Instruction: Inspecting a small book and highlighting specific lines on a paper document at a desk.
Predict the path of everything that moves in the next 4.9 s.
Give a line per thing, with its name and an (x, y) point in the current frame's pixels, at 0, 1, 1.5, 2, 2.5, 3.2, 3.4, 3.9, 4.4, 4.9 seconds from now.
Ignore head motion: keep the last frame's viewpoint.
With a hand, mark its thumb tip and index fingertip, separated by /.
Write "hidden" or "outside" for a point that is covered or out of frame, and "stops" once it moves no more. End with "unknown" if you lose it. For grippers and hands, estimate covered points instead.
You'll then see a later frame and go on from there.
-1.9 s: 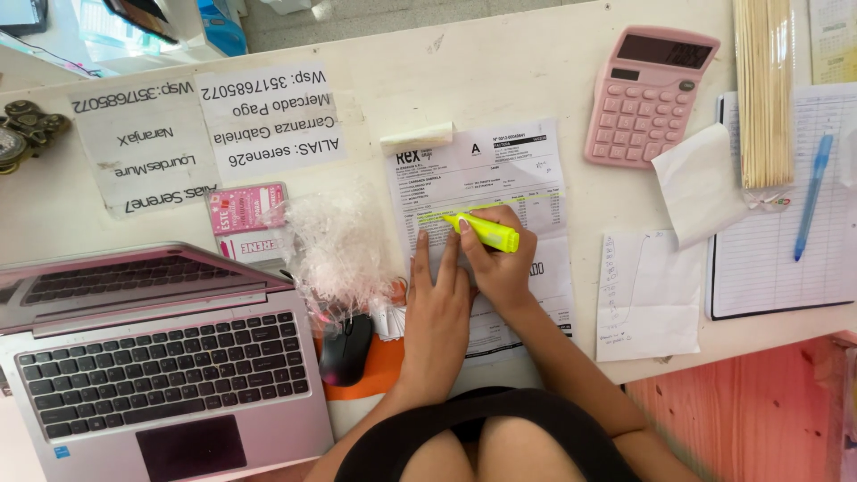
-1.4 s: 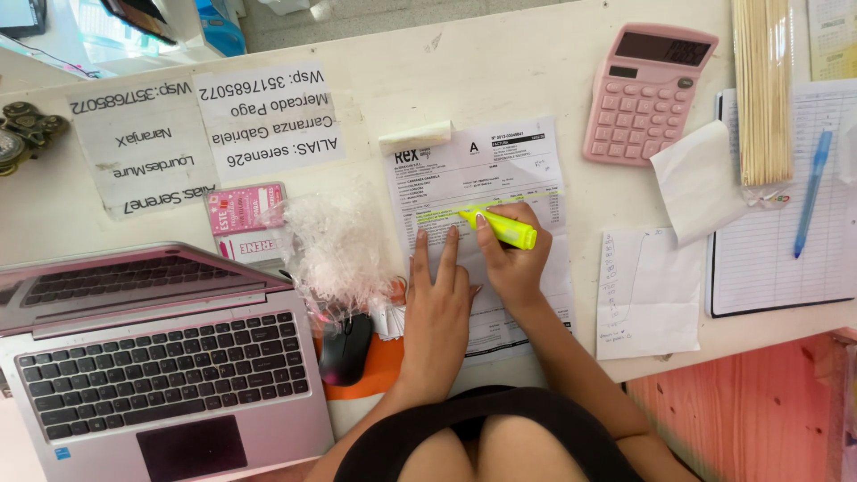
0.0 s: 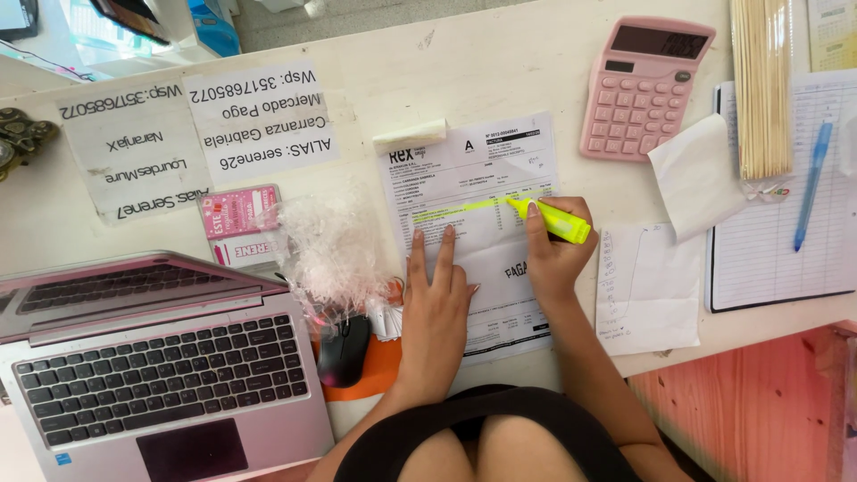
yellow highlighter: (554, 220) (580, 217) (591, 217) (596, 216) (518, 261) (491, 244) (485, 239) (455, 234) stops
left hand: (474, 283)/(449, 279) (475, 282)/(451, 281) (475, 284)/(449, 281) (474, 285)/(449, 281) (475, 286)/(454, 282) (471, 282)/(455, 280) (467, 281)/(456, 273) (459, 286)/(455, 253) stops
right hand: (534, 204)/(544, 208) (558, 200)/(571, 205) (569, 198)/(584, 203) (578, 197)/(593, 202) (497, 244)/(510, 242) (474, 240)/(476, 230) (469, 233)/(469, 230) (436, 227)/(437, 219) stops

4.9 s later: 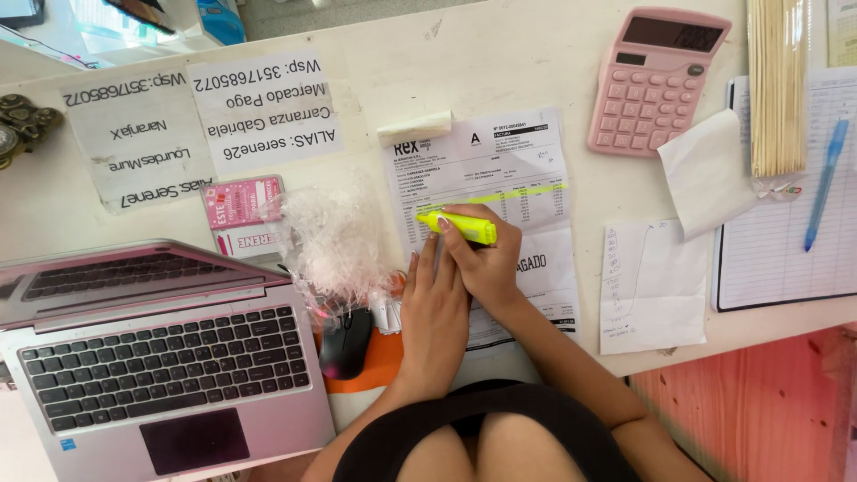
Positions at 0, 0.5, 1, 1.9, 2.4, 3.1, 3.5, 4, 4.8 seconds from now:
yellow highlighter: (461, 226) (464, 226) (483, 225) (477, 225) (457, 226) (485, 225) (499, 223) (518, 220) (537, 219)
left hand: (466, 280)/(461, 249) (466, 279)/(461, 246) (468, 277)/(459, 267) (474, 277)/(459, 272) (465, 282)/(462, 249) (471, 280)/(457, 271) stops
right hand: (444, 220)/(444, 214) (450, 219)/(450, 212) (470, 215)/(469, 212) (461, 216)/(462, 213) (440, 221)/(442, 211) (471, 212)/(472, 211) (486, 211)/(486, 211) (505, 211)/(510, 208) (526, 208)/(530, 207)

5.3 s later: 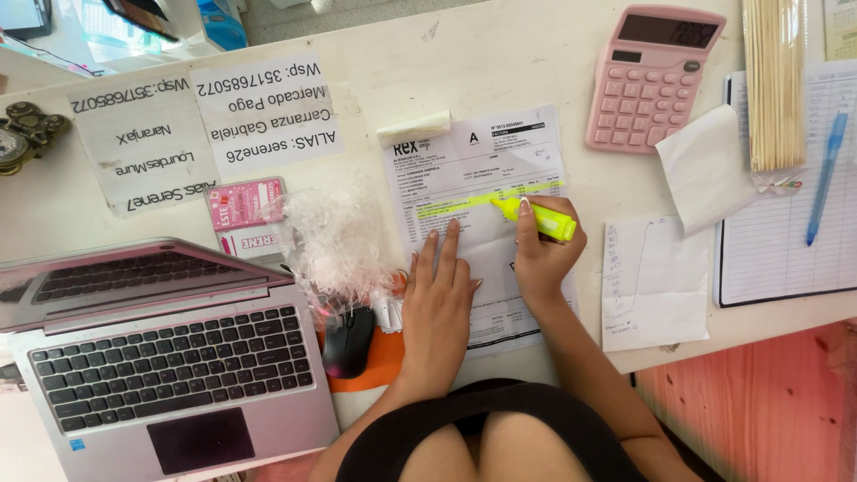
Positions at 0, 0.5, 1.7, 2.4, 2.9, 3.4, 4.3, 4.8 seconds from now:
yellow highlighter: (538, 217) (558, 217) (549, 215) (542, 215) (569, 213) (581, 211) (601, 212) (603, 212)
right hand: (527, 204)/(533, 203) (550, 204)/(547, 203) (541, 204)/(539, 202) (531, 203)/(529, 202) (559, 199)/(560, 198) (574, 196)/(572, 198) (596, 195)/(597, 197) (599, 196)/(599, 198)

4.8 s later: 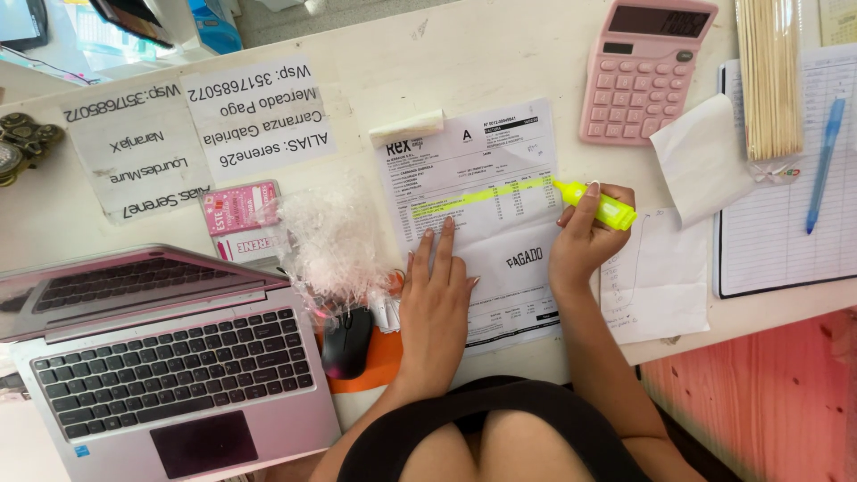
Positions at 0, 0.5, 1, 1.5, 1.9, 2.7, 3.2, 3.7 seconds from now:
yellow highlighter: (597, 205) (575, 214) (562, 207) (591, 204) (597, 204) (549, 264) (549, 313) (554, 344)
left hand: (474, 276)/(452, 271) (475, 276)/(452, 270) (475, 276)/(453, 272) (475, 277)/(452, 271) (474, 276)/(453, 271) (514, 298)/(494, 286) (533, 326)/(524, 299) (539, 337)/(542, 299)
right hand: (593, 189)/(593, 191) (567, 198)/(566, 200) (554, 196)/(551, 195) (585, 189)/(585, 191) (593, 187)/(593, 191) (538, 270)/(536, 250) (550, 330)/(538, 322) (523, 339)/(562, 350)

